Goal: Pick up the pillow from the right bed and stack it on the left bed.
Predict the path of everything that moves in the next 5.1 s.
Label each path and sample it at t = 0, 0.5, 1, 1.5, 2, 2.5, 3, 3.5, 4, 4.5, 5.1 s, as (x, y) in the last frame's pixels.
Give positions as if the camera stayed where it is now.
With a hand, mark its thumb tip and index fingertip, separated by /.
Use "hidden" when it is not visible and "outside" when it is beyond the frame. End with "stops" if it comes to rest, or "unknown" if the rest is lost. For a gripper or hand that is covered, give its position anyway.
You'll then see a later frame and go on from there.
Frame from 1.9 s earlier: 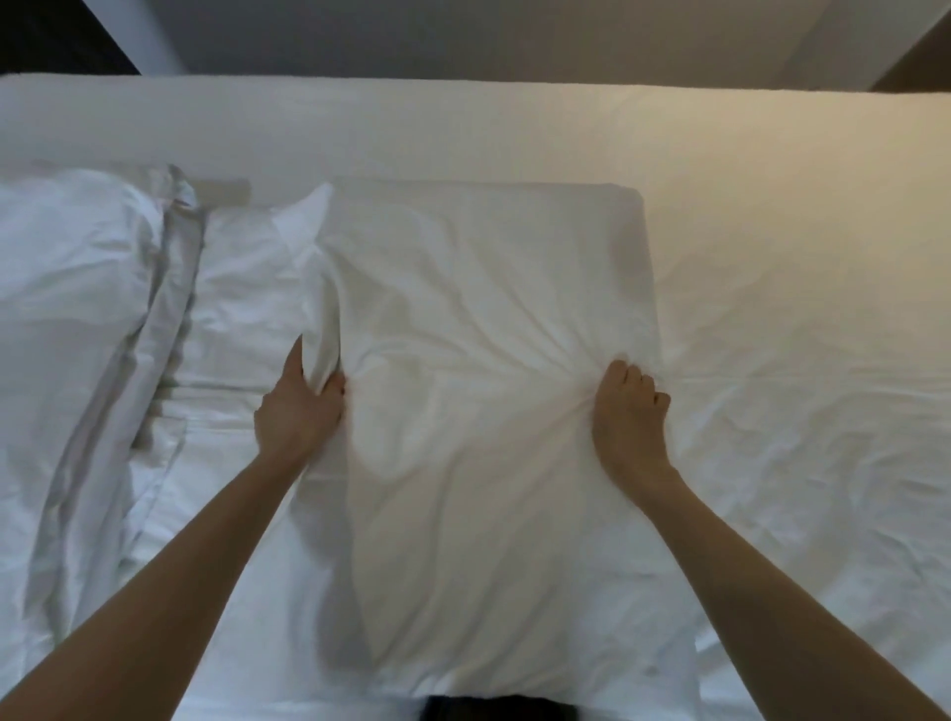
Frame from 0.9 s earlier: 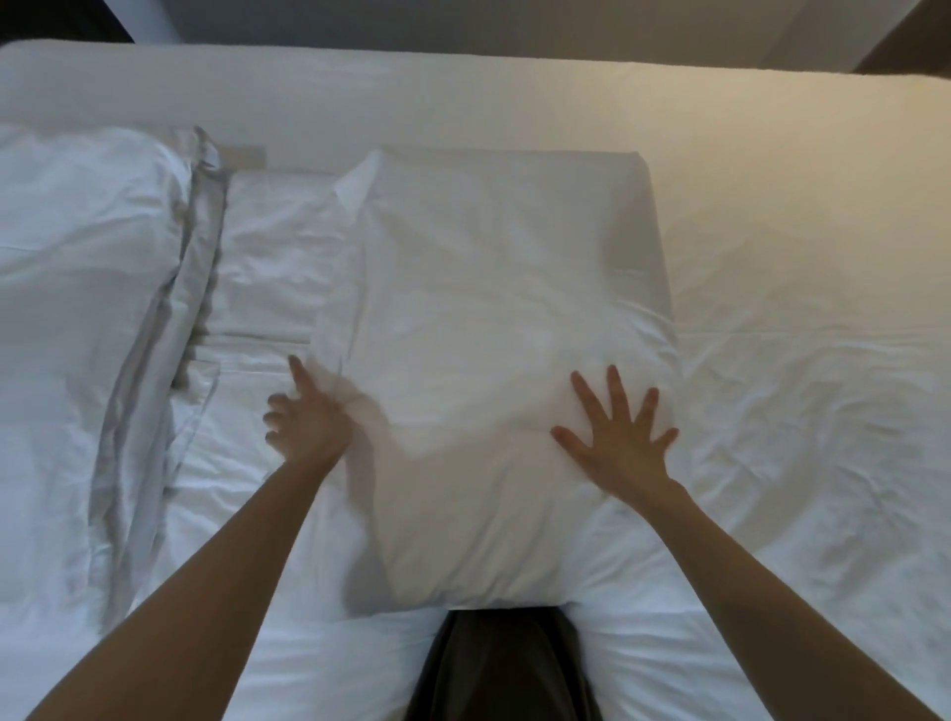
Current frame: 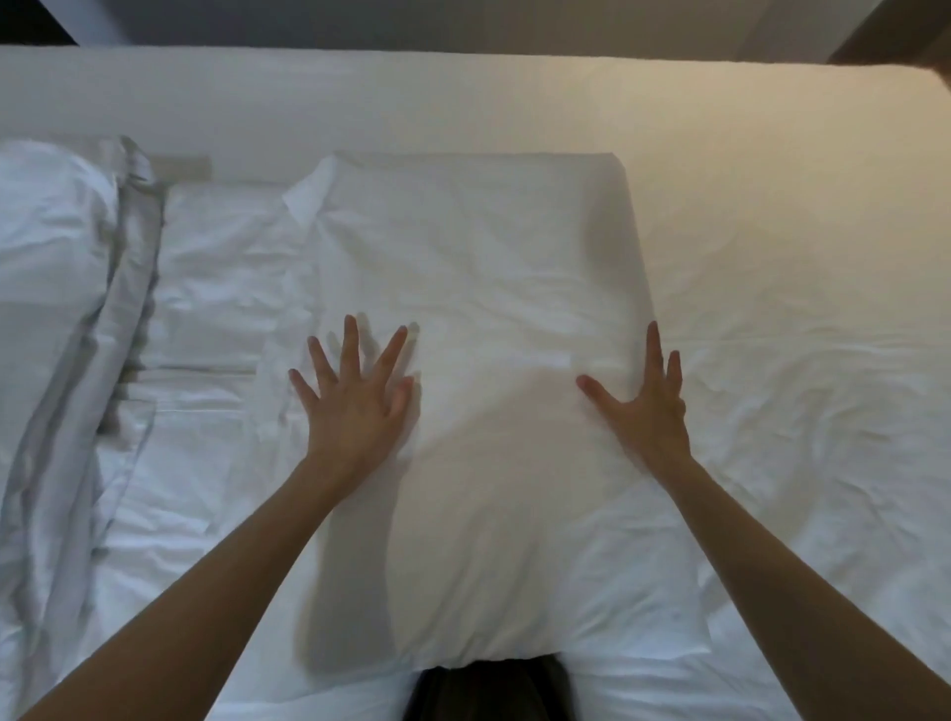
white folded duvet: (342, 401) (368, 403) (340, 404) (190, 417) (141, 443) (46, 444) outside outside outside stops
left hand: (410, 377)/(397, 325) (413, 365)/(390, 327) (384, 400)/(373, 347) outside/(216, 543) outside outside unknown
right hand: (578, 377)/(653, 325) (592, 344)/(657, 329) (594, 323)/(650, 332) (321, 325)/(378, 273) (280, 457)/(283, 369) outside unknown

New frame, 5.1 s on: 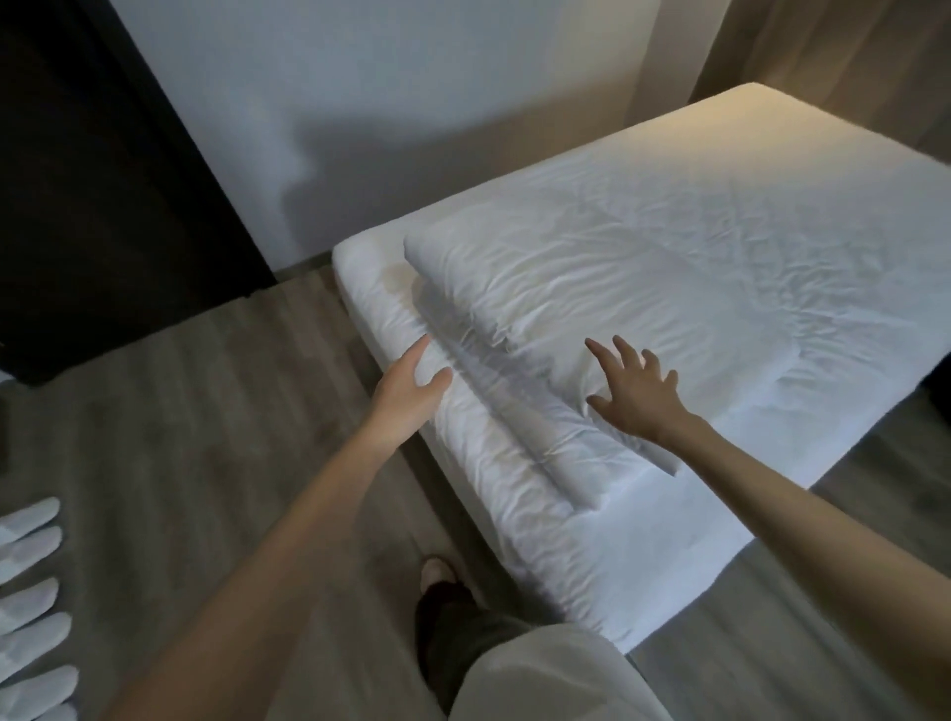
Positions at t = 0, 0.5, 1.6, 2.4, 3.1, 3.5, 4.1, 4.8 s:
white folded duvet: (594, 327) (594, 327) (583, 318) (569, 309) (560, 320) stops
left hand: (448, 364)/(426, 331) (473, 294)/(442, 261) (471, 248)/(449, 208) (566, 317)/(585, 299) (589, 323)/(604, 303) (567, 371)/(583, 335) (531, 381)/(544, 355) (514, 366)/(546, 325)
right hand: (588, 397)/(592, 338) (592, 412)/(629, 339) (568, 389)/(594, 349) (617, 374)/(659, 389) (631, 372)/(653, 350) (583, 392)/(627, 381) (577, 450)/(604, 425) (583, 446)/(626, 398)

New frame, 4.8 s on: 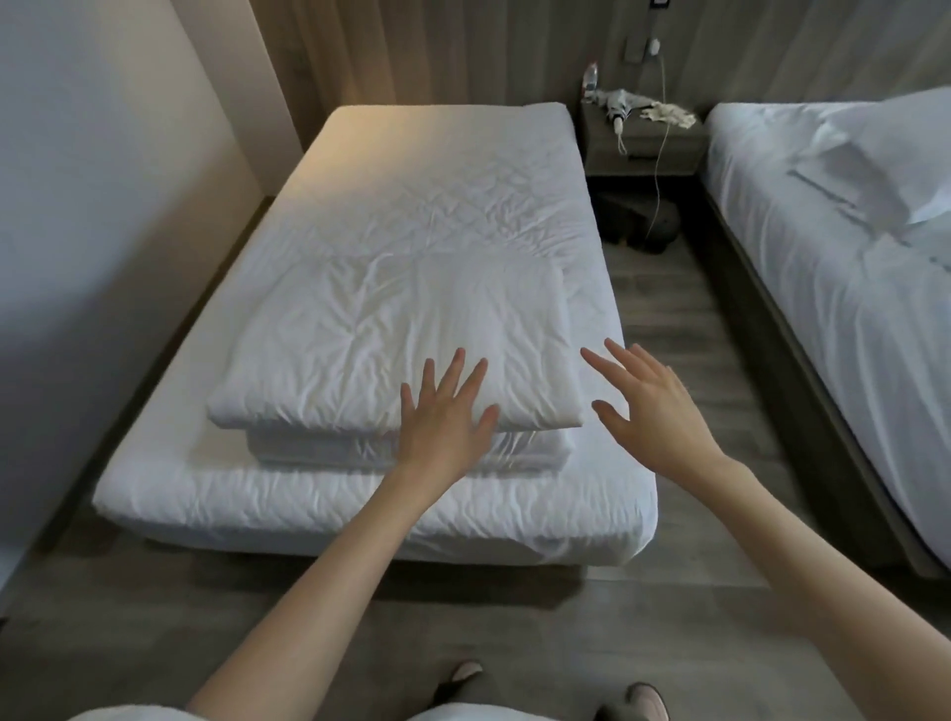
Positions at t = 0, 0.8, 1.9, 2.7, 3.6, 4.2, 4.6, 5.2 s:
white folded duvet: (404, 349) (404, 349) (404, 349) (404, 349) (413, 365) (429, 352) (509, 321) (607, 263)
left hand: (495, 401)/(479, 353) (731, 329)/(686, 286) (547, 255)/(507, 263) (441, 344)/(410, 396) (379, 399)/(365, 448) (383, 389)/(376, 454) (462, 348)/(456, 396) (574, 280)/(563, 330)
right hand: (595, 402)/(586, 348) (836, 312)/(822, 253) (565, 174)/(538, 162) (458, 257)/(441, 239) (415, 300)/(416, 278) (421, 285)/(433, 278) (494, 254)/(505, 255) (594, 200)/(611, 204)

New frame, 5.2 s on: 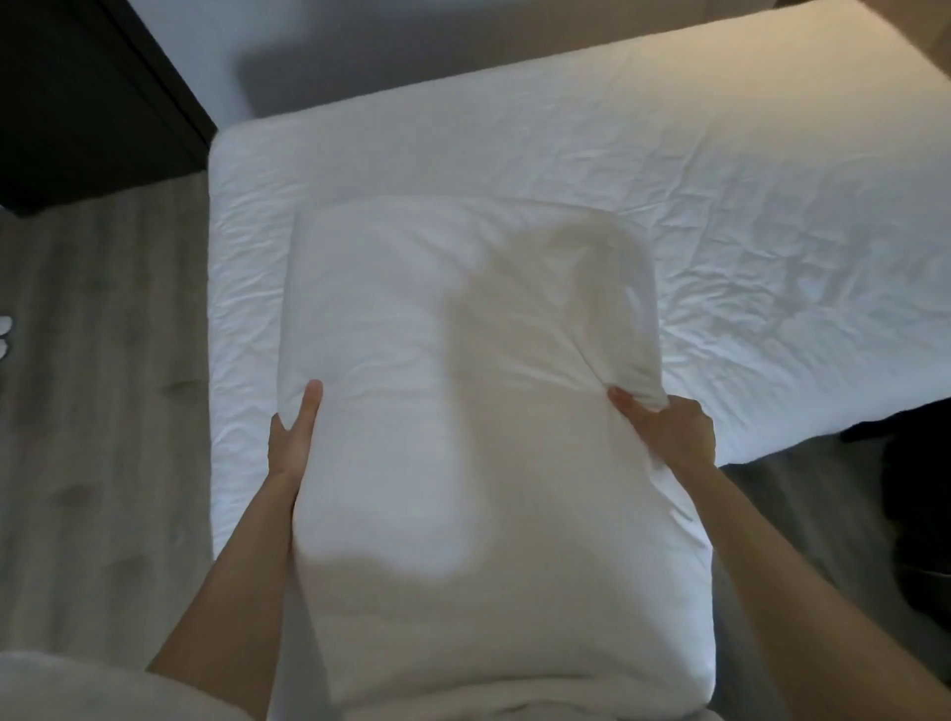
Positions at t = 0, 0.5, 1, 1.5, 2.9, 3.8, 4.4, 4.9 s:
white folded duvet: (490, 446) (725, 475) (941, 372) outside (948, 110) (940, 102) stops
left hand: (315, 380)/(293, 398) (599, 405)/(539, 409) (850, 269)/(738, 304) outside/(873, 165) outside/(944, 32) outside outside outside
right hand: (612, 387)/(645, 425) outside outside outside outside outside outside outside

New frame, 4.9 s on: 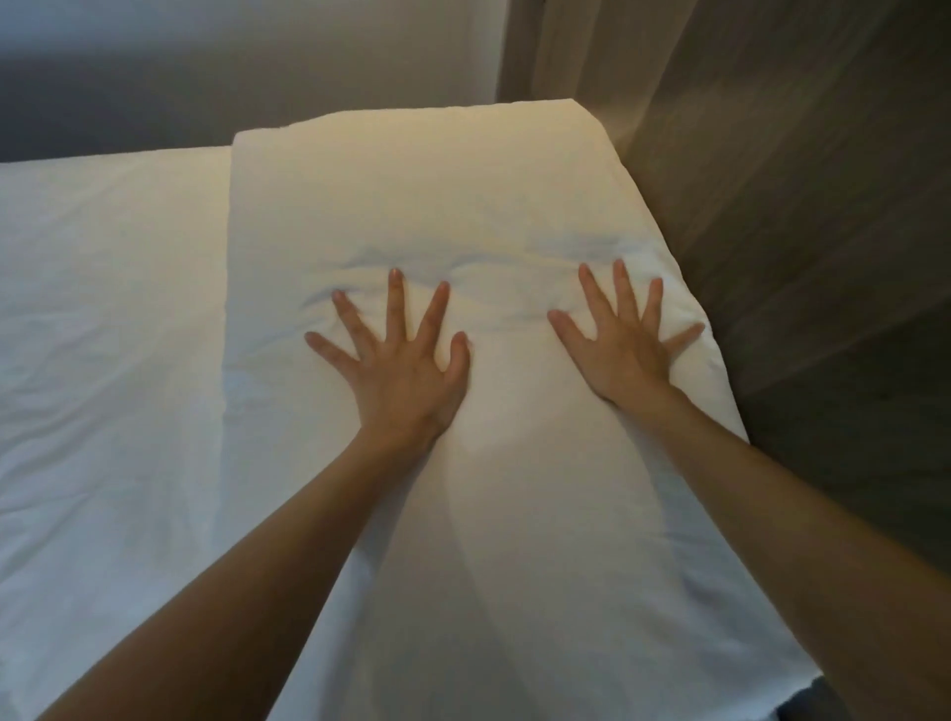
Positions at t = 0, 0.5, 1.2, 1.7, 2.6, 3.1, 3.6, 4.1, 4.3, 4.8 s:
left hand: (458, 336)/(439, 283) (481, 399)/(440, 334) outside/(375, 611) outside unknown
right hand: (556, 309)/(585, 266) (568, 367)/(602, 325) (566, 667)/(596, 565) outside unknown

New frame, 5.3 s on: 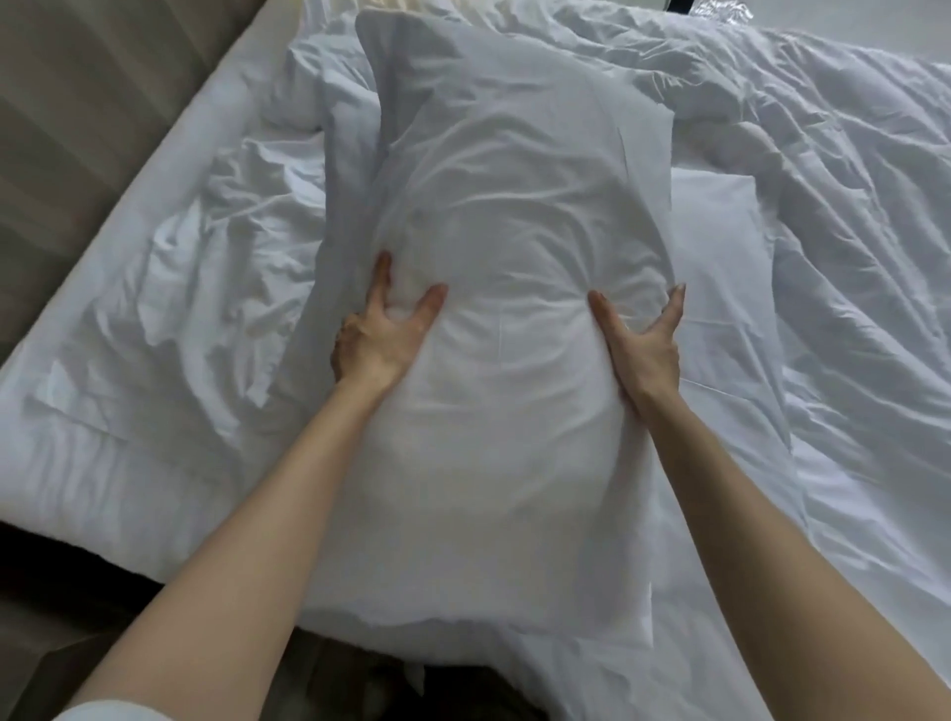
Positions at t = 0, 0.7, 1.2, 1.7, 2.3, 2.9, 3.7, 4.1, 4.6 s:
white pillow: (505, 327) (349, 611) outside outside outside outside outside outside outside
left hand: (438, 280)/(379, 253) outside unknown
right hand: (596, 291)/(682, 281) (314, 517)/(431, 362) unknown

